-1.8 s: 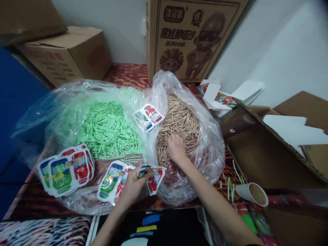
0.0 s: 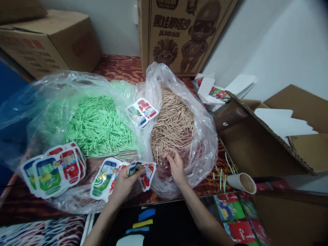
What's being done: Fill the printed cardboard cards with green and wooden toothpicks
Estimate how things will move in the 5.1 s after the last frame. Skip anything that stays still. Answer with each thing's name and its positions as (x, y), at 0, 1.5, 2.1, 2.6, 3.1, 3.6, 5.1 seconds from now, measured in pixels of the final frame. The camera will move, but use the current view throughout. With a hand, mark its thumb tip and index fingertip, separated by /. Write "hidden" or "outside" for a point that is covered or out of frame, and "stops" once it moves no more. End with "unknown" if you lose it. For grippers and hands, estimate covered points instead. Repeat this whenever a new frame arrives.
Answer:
green and red soda-print card: (141, 174) (142, 173) (149, 175) (147, 173) (146, 171) (136, 167) (44, 169)
bunch of wooden toothpicks: (171, 154) (169, 161) (168, 160) (160, 154) (154, 154) hidden hidden
left hand: (144, 170)/(142, 173) (145, 171)/(143, 173) (150, 171)/(148, 174) (150, 169)/(148, 172) (146, 168)/(147, 168) (136, 164)/(137, 165) (47, 170)/(25, 165)
right hand: (169, 155)/(167, 153) (165, 159)/(161, 160) (164, 158)/(162, 158) (163, 146)/(162, 147) (152, 157)/(151, 157) (148, 160)/(142, 154) (129, 148)/(128, 148)

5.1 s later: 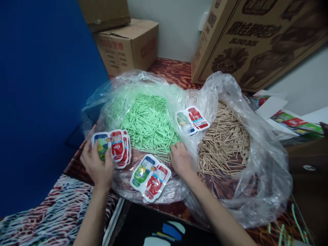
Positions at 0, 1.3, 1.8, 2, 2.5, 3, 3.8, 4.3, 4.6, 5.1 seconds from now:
green and red soda-print card: (151, 178) (151, 178) (152, 177) (151, 178) (151, 176) (151, 177) (164, 186) (172, 187) (180, 183) (185, 184)
bunch of green toothpicks: hidden (169, 167) (176, 170) (177, 172) (176, 173) (177, 173) (188, 157) (180, 162) hidden hidden
left hand: (111, 149)/(100, 140) (170, 146)/(174, 149) (151, 169)/(152, 165) (150, 171)/(152, 166) (148, 168)/(141, 159) (143, 169)/(144, 170) (159, 171)/(163, 170) (166, 169)/(171, 167) (171, 169)/(174, 166) (178, 188)/(178, 173)
right hand: (171, 152)/(169, 151) (165, 163)/(164, 163) (172, 170)/(170, 164) (172, 171)/(168, 171) (172, 172)/(168, 174) (172, 172)/(168, 174) (191, 151)/(190, 151) (177, 165)/(172, 156) (184, 170)/(178, 165) (195, 177)/(188, 180)

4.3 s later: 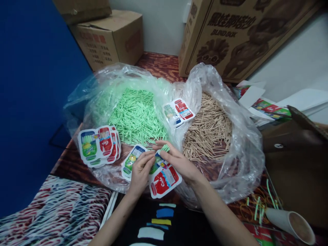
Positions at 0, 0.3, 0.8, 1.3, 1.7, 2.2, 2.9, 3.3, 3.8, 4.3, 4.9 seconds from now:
green and red soda-print card: (161, 175) (167, 169) (173, 169) (175, 169) (182, 175) (183, 173) (177, 167) (174, 168) (173, 169) stops
left hand: (154, 158)/(158, 156) (158, 158)/(162, 154) (164, 174)/(166, 161) (169, 169)/(168, 172) (179, 173)/(178, 167) (182, 173)/(178, 168) (178, 167)/(176, 169) (176, 169)/(173, 171) (174, 169)/(171, 171) (172, 170)/(168, 171) (174, 171)/(169, 175)
right hand: (162, 152)/(158, 145) (169, 156)/(164, 153) (178, 162)/(172, 165) (182, 168)/(179, 167) (186, 164)/(192, 174) (187, 162)/(191, 172) (201, 145)/(198, 144) (202, 150)/(199, 151) (205, 144)/(202, 144) (208, 140)/(214, 146) (214, 138)/(215, 141)

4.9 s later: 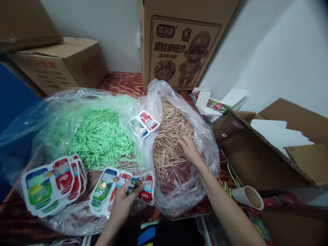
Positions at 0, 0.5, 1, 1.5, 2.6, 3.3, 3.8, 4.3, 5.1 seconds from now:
green and red soda-print card: (140, 187) (143, 188) (142, 188) (142, 186) (146, 185) (146, 187) (147, 187) (144, 185) (137, 178)
bunch of wooden toothpicks: (177, 143) (179, 156) (172, 174) (173, 173) (170, 171) (167, 172) (162, 161) (153, 166) hidden
left hand: (144, 186)/(140, 191) (145, 187)/(141, 193) (144, 188)/(140, 193) (144, 185)/(141, 190) (149, 184)/(149, 183) (149, 187)/(149, 186) (149, 185)/(148, 189) (146, 185)/(147, 182) (135, 176)/(138, 176)
right hand: (177, 141)/(179, 144) (176, 156)/(176, 156) (167, 172)/(164, 173) (167, 171)/(162, 172) (164, 170)/(158, 171) (161, 171)/(156, 173) (165, 153)/(162, 154) (148, 169)/(146, 171) (148, 162)/(144, 160)

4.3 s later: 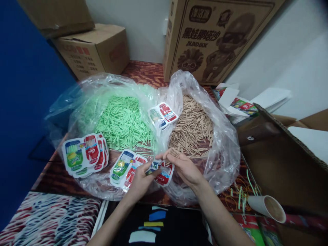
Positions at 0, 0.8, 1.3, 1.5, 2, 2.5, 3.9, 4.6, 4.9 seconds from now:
green and red soda-print card: (159, 170) (154, 163) (146, 166) (140, 171) (138, 179) (126, 177) (83, 155) stops
left hand: (161, 170)/(162, 168) (153, 160)/(154, 161) (146, 165)/(148, 167) (139, 171)/(141, 171) (142, 176)/(140, 181) (121, 174)/(122, 176) (111, 157)/(110, 150) (136, 129)/(139, 129) (140, 128)/(142, 126)
right hand: (168, 156)/(165, 158) (169, 149)/(165, 147) (155, 166)/(155, 172) (151, 163)/(147, 161) (134, 178)/(129, 179) (132, 163)/(125, 161) (140, 132)/(140, 135) (136, 142)/(140, 144) (137, 138)/(141, 143)

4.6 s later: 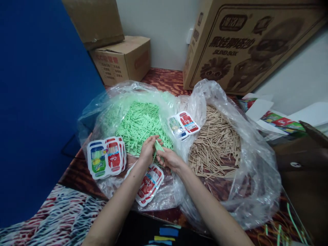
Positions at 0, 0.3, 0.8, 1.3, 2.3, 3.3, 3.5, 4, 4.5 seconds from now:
green and red soda-print card: (146, 182) (146, 182) (146, 182) (145, 181) (147, 182) (144, 187) (144, 193) (162, 199) (167, 191)
bunch of green toothpicks: (159, 148) (163, 147) (167, 161) (168, 176) (170, 176) (170, 175) (170, 175) (177, 159) (170, 167)
left hand: (156, 137)/(158, 137) (160, 137)/(162, 135) (150, 158)/(152, 153) (143, 174)/(141, 162) (140, 171)/(140, 172) (136, 174)/(137, 175) (140, 178)/(141, 182) (157, 178)/(158, 181) (160, 173)/(162, 174)
right hand: (155, 151)/(158, 153) (157, 148)/(160, 152) (162, 164)/(162, 166) (165, 176)/(159, 176) (165, 175)/(161, 175) (165, 175)/(160, 175) (164, 175)/(160, 174) (179, 153)/(176, 153) (168, 169)/(164, 161)

